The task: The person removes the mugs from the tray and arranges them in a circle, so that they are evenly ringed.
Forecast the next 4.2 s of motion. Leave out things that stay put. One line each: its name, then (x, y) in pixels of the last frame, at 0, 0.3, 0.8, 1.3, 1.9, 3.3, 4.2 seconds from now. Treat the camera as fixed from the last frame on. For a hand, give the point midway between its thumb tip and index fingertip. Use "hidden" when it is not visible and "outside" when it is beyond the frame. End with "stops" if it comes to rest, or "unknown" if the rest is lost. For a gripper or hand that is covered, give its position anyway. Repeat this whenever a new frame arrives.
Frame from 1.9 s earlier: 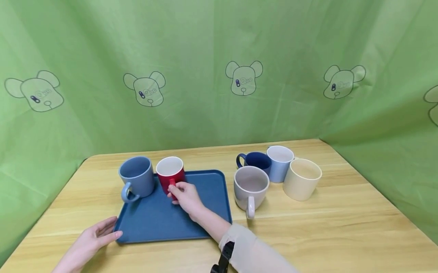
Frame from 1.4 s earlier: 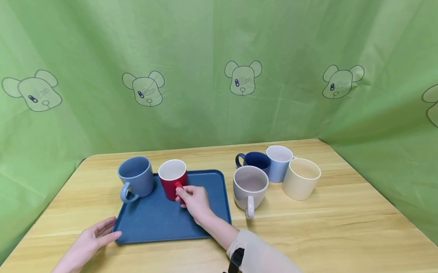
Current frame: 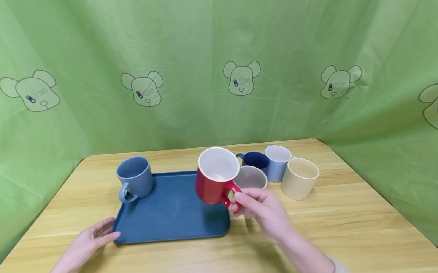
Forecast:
red mug with white interior: (216, 176) (242, 169) (285, 166) (308, 177) (313, 198) (306, 203) (306, 204)
right hand: (242, 197) (271, 193) (310, 189) (331, 200) (330, 218) (321, 220) (291, 190)

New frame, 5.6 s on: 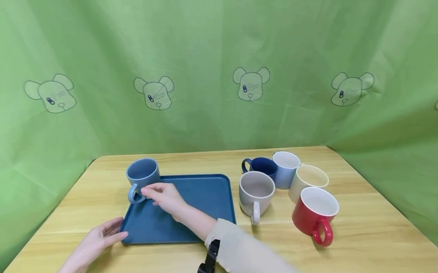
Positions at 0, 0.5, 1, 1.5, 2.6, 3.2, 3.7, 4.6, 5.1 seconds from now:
slate blue mug: (144, 178) (144, 178) (144, 178) (142, 180) (158, 189) (183, 185) (228, 179) (294, 195) (293, 209)
right hand: (154, 189) (149, 195) (145, 194) (145, 198) (172, 198) (203, 201) (250, 201) (317, 224) (309, 232)

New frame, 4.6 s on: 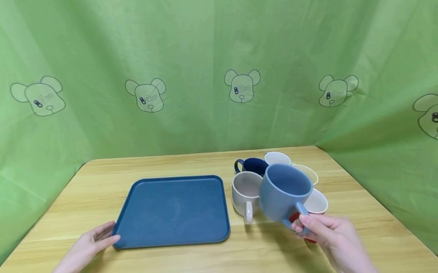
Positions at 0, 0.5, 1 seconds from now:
slate blue mug: (285, 193) (284, 207) hidden
right hand: (307, 220) (299, 228) unknown

